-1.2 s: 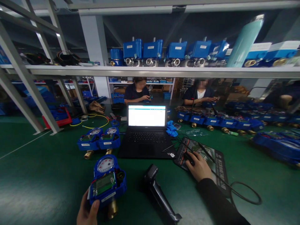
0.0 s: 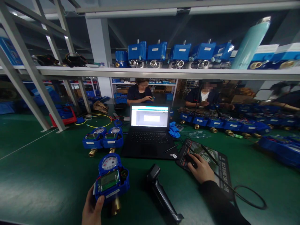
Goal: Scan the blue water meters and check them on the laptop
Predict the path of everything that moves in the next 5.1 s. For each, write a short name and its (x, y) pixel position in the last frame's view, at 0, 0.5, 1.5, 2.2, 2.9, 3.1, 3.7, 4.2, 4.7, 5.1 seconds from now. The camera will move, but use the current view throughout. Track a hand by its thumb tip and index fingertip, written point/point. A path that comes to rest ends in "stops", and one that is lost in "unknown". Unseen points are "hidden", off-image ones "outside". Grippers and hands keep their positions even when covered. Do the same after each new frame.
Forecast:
blue water meter: (112, 178) (111, 179) (111, 179) (113, 178) (118, 183) (127, 180) (130, 178) (132, 177) (132, 177) (134, 176)
blue water meter: (283, 151) (283, 151) (283, 151) (283, 151) (283, 151) (283, 151) (283, 151) (259, 151) (243, 151) (250, 155)
left hand: (99, 191)/(96, 184) (100, 191)/(96, 184) (100, 190)/(96, 185) (97, 191)/(99, 180) (105, 184)/(105, 179) (115, 180)/(115, 176) unknown
right hand: (189, 161)/(188, 154) (189, 162)/(189, 155) (189, 162)/(188, 155) (189, 161)/(191, 152) (188, 161)/(189, 153) (188, 160)/(189, 153) (213, 149)/(210, 145) unknown

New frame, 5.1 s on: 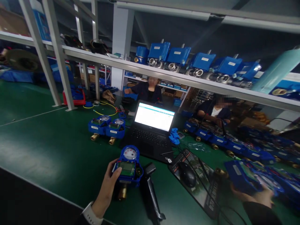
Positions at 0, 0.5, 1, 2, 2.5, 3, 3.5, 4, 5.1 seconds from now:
blue water meter: (128, 167) (130, 169) (133, 174) stops
blue water meter: (246, 178) (225, 181) (173, 159) (121, 158) (103, 157) stops
black computer mouse: (187, 174) (187, 174) (187, 170) (187, 163) (184, 168) (184, 170) (184, 171) (185, 170) (184, 174)
left hand: (120, 165)/(118, 160) (122, 168)/(120, 163) (118, 172)/(118, 163) unknown
right hand: (262, 177)/(246, 158) (238, 180)/(228, 175) (180, 152)/(174, 155) (180, 155)/(182, 153) (180, 169)/(181, 161) (179, 170)/(180, 162) (180, 170)/(181, 162) (181, 170)/(182, 162) (160, 188)/(162, 175)

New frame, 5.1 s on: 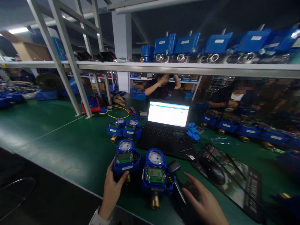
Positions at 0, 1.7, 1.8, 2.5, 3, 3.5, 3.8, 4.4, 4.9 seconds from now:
black barcode scanner: (179, 183) hidden (192, 183) (189, 189) stops

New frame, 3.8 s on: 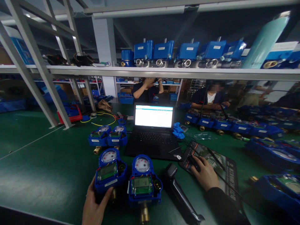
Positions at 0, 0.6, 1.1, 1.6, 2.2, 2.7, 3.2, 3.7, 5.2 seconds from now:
black barcode scanner: (180, 191) (180, 191) (180, 191) (180, 191) (180, 191) (180, 191) (180, 191) (180, 191) (196, 195)
right hand: (193, 164)/(193, 156) (192, 164)/(192, 157) (192, 164)/(192, 157) (192, 164)/(192, 157) (192, 164)/(192, 157) (192, 164)/(192, 156) (192, 164)/(192, 157) (192, 164)/(192, 157) (187, 221)/(182, 201)

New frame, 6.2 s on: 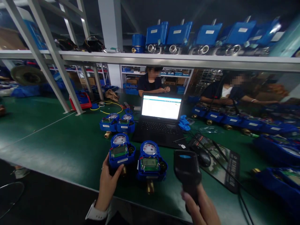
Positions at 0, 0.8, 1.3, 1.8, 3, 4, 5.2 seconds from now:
black barcode scanner: (189, 177) (182, 173) stops
right hand: (183, 193)/(181, 175) (196, 151)/(197, 145) (197, 152)/(197, 146) (197, 152)/(197, 146) (194, 153)/(193, 146) stops

